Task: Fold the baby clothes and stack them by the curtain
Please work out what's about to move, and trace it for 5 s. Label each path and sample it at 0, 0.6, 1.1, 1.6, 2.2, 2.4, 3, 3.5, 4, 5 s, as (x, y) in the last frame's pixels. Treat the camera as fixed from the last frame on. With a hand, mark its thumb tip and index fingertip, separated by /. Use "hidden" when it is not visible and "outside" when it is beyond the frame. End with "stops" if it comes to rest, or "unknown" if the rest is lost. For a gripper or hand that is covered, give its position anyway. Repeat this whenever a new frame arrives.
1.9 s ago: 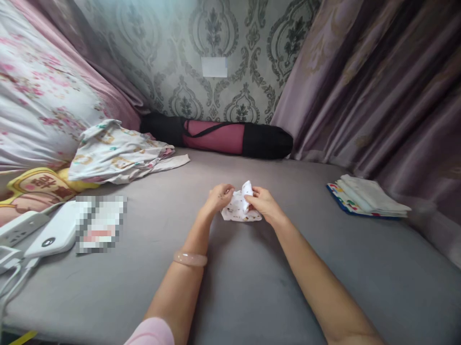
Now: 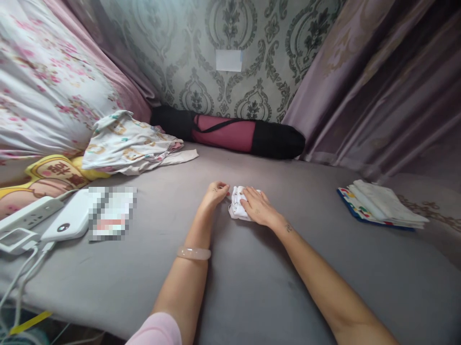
small white patterned baby garment: (244, 204) (246, 205) (248, 204) (247, 204) (248, 204) (250, 204) (238, 192) (246, 195) (257, 204) (254, 202)
left hand: (229, 186)/(229, 188) (227, 186)/(228, 188) (236, 193)/(232, 199) (242, 203)/(234, 204) (243, 204)/(237, 206) (247, 202)/(243, 203) (241, 184)/(237, 178) (258, 195)/(257, 189) (259, 190)/(262, 188) (272, 211)/(269, 196)
right hand: (242, 200)/(241, 190) (228, 206)/(229, 194) (237, 223)/(228, 217) (250, 217)/(250, 202) (287, 200)/(267, 202) (296, 199)/(273, 202) (295, 198)/(274, 202) stops

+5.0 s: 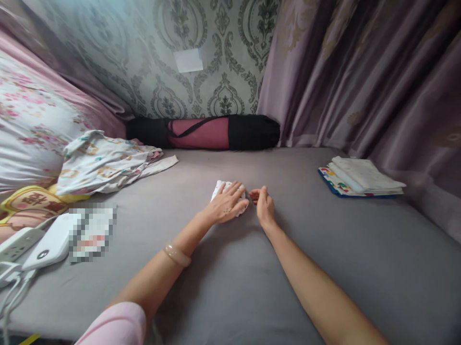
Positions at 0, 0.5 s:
left hand: (246, 203)/(245, 188) (232, 200)/(229, 189)

